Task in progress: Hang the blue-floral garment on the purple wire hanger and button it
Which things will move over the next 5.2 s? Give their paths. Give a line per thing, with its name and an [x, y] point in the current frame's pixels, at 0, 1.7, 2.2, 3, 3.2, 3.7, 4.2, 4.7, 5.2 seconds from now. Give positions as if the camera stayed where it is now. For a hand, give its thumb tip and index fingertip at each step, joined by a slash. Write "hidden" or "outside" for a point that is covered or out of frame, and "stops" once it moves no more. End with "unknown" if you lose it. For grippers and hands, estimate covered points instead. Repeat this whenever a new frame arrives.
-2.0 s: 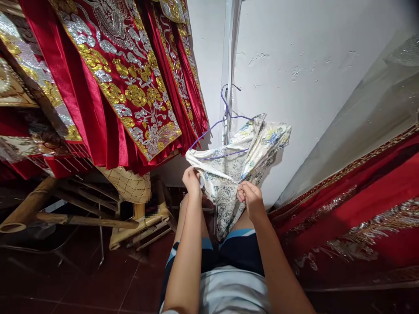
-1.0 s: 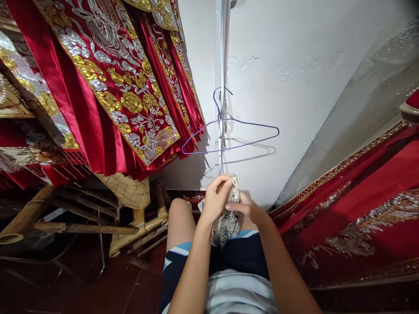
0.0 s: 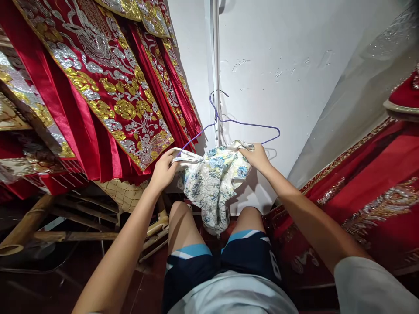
blue floral garment: [213, 181] [223, 182] [212, 180] [221, 187] [217, 175] [216, 188] [216, 184] [217, 180] [219, 170]
purple wire hanger: [226, 133] [218, 125] [176, 144] [228, 127] [219, 120] [217, 137] stops
left hand: [179, 161]/[180, 165] [181, 142]/[182, 141] [173, 130]/[179, 142] [180, 159]/[195, 159] [193, 182]/[193, 179] [208, 206]/[199, 195] [218, 208]/[210, 196] [223, 201]/[224, 201] [221, 193]/[222, 192]
right hand: [240, 151]/[248, 154] [268, 145]/[257, 147] [234, 161]/[217, 159] [286, 147]/[281, 153] [277, 130]/[274, 140] [281, 170]/[273, 173] [224, 195]/[228, 207] [222, 190]/[220, 198] [222, 138]/[220, 145]

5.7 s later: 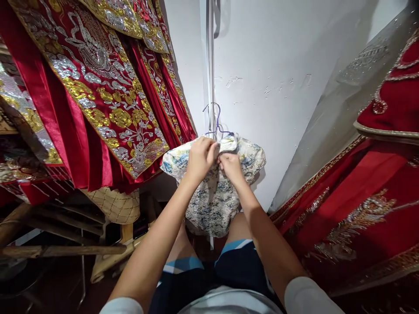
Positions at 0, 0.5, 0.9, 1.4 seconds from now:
blue floral garment: [213, 188] [218, 185] [218, 221] [216, 223]
left hand: [213, 142]/[216, 145] [181, 180]/[185, 178] [205, 191]/[207, 193] [219, 206]/[220, 199]
right hand: [218, 158]/[218, 165] [223, 194]/[224, 203] [223, 202]/[223, 210] [217, 194]/[222, 200]

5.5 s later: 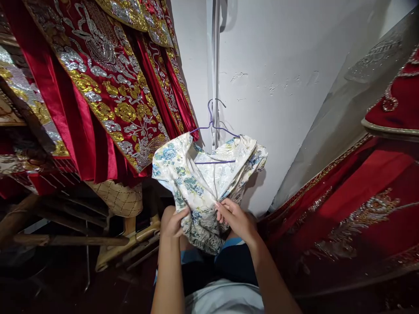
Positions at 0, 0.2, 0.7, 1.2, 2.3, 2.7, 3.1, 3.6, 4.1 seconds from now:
blue floral garment: [206, 194] [205, 193] [210, 187] [210, 181] [209, 181] [220, 176] [232, 189] [210, 224] [211, 197]
left hand: [195, 205]/[194, 196] [196, 203]/[195, 195] [206, 212]/[207, 204] [214, 209]/[216, 211] [179, 129]/[182, 132] [179, 177]/[179, 179] [208, 185]/[208, 190] [207, 195]/[208, 188] [186, 195]/[183, 199]
right hand: [217, 202]/[220, 212] [212, 205]/[212, 215] [213, 207]/[212, 218] [217, 147]/[217, 154] [215, 162]/[216, 170] [222, 182]/[221, 190] [253, 190]/[249, 192] [215, 202]/[215, 202] [224, 155]/[222, 150]

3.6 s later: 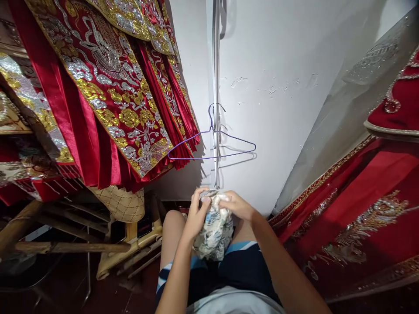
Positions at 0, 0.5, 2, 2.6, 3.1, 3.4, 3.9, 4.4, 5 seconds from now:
blue floral garment: [214, 229] [214, 201] [230, 184] [223, 183] [160, 244] [174, 242] [216, 181] [213, 189] [207, 190]
purple wire hanger: [212, 144] [212, 144] [216, 134] [211, 132] [152, 186] [172, 207] [212, 135] [219, 146] [219, 146]
left hand: [209, 198]/[211, 192] [188, 199]/[186, 203] [183, 148]/[184, 147] [185, 145]/[186, 150] [167, 150]/[182, 163] [201, 163]/[211, 171] [205, 196]/[198, 186] [215, 211]/[206, 199] [202, 209]/[188, 204]
right hand: [218, 206]/[218, 206] [226, 158]/[224, 154] [261, 143]/[258, 144] [274, 134]/[267, 136] [218, 191]/[209, 181] [240, 181]/[236, 187] [267, 139]/[263, 147] [253, 192]/[249, 198] [226, 208]/[226, 218]

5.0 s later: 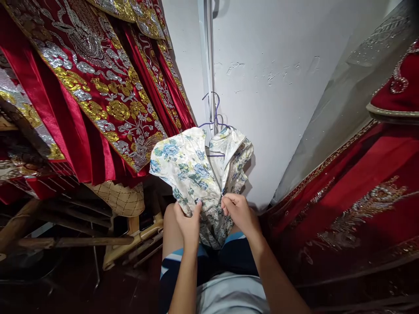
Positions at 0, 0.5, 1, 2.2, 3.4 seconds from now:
blue floral garment: [204, 183] [213, 173] [213, 172] [218, 174] [216, 197]
left hand: [199, 202]/[186, 197] [221, 201]/[223, 199] [215, 208]/[218, 209] [172, 161]/[174, 172] [195, 209]/[193, 215]
right hand: [223, 200]/[223, 210] [223, 198]/[224, 207] [223, 141]/[227, 143] [225, 182]/[225, 190] [223, 142]/[220, 144]

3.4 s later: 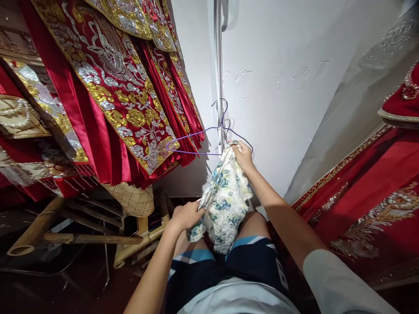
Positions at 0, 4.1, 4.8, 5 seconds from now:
blue floral garment: [224, 199] [216, 185] [213, 189] [214, 189]
left hand: [203, 210]/[201, 216] [216, 204]/[216, 202] [210, 205]/[209, 199] [196, 198]/[181, 192]
right hand: [231, 145]/[228, 147] [225, 193]/[230, 205] [223, 200]/[227, 210] [227, 197]/[227, 206]

